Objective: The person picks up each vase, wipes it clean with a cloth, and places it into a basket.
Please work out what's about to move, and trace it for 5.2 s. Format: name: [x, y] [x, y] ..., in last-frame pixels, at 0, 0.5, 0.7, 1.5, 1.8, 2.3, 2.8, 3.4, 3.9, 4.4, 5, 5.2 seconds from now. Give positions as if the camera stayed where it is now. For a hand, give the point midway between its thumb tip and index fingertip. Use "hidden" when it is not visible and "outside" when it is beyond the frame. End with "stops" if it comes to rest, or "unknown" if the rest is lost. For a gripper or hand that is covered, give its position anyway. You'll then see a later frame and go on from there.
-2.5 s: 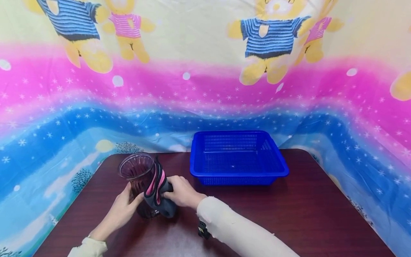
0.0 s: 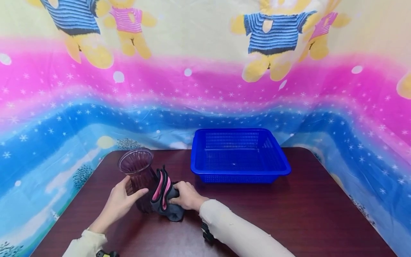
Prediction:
dark gray and pink cloth: [165, 195] [165, 195] [165, 195] [157, 182] [154, 177] [157, 183] [161, 192] [164, 195] [164, 195] [163, 195] [160, 191] [158, 187]
right hand: [171, 201] [171, 201] [170, 200] [159, 185] [157, 180] [160, 185] [167, 195] [170, 200] [170, 200] [169, 198] [165, 193] [163, 189]

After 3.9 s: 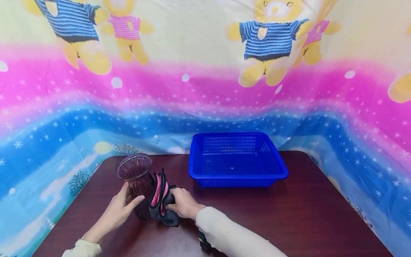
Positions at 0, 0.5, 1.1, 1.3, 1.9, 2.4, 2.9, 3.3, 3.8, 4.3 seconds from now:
dark gray and pink cloth: [162, 200] [161, 200] [158, 196] [156, 192] [151, 183] [150, 182] [151, 183] [154, 188] [159, 195] [162, 199]
right hand: [168, 205] [167, 203] [163, 197] [160, 194] [156, 187] [153, 184] [155, 186] [159, 190] [163, 197] [168, 202]

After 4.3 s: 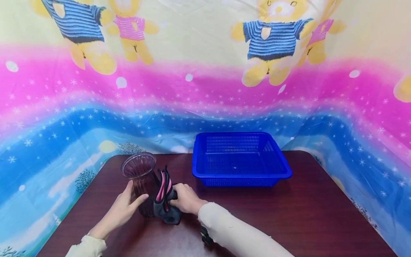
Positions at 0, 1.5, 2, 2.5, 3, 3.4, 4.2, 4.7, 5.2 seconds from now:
dark gray and pink cloth: [166, 198] [164, 197] [160, 189] [154, 180] [155, 179] [156, 182] [163, 193] [166, 197] [165, 197]
right hand: [171, 200] [168, 199] [164, 191] [159, 182] [159, 183] [159, 185] [167, 196] [171, 200] [171, 201]

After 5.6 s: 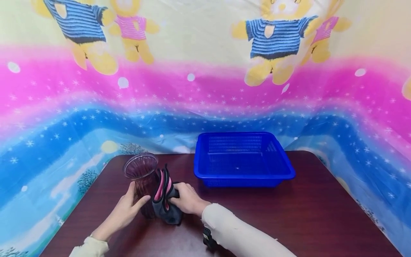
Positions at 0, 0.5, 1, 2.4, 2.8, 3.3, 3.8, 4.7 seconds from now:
dark gray and pink cloth: [166, 197] [161, 188] [157, 182] [165, 195] [167, 198] stops
right hand: [171, 199] [164, 190] [161, 184] [170, 197] [173, 201] [177, 203] stops

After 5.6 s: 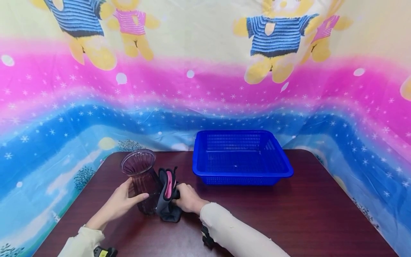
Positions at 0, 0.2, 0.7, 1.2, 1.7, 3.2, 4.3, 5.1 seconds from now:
dark gray and pink cloth: [168, 196] [168, 196] [167, 195] [161, 189] [155, 180] [164, 195] [166, 195] [160, 188]
right hand: [174, 201] [174, 201] [171, 199] [165, 191] [159, 181] [170, 198] [172, 199] [165, 189]

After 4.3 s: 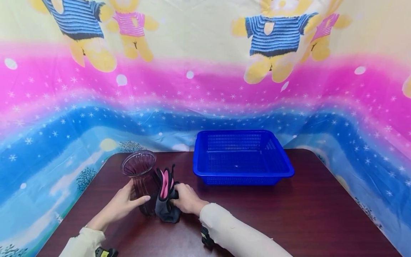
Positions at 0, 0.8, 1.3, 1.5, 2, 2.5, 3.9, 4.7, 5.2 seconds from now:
dark gray and pink cloth: [166, 196] [160, 189] [155, 179] [155, 179] [158, 184] [164, 193] [166, 195] [159, 184] [156, 180]
right hand: [173, 200] [165, 190] [160, 180] [160, 181] [163, 186] [169, 195] [171, 197] [163, 186] [160, 181]

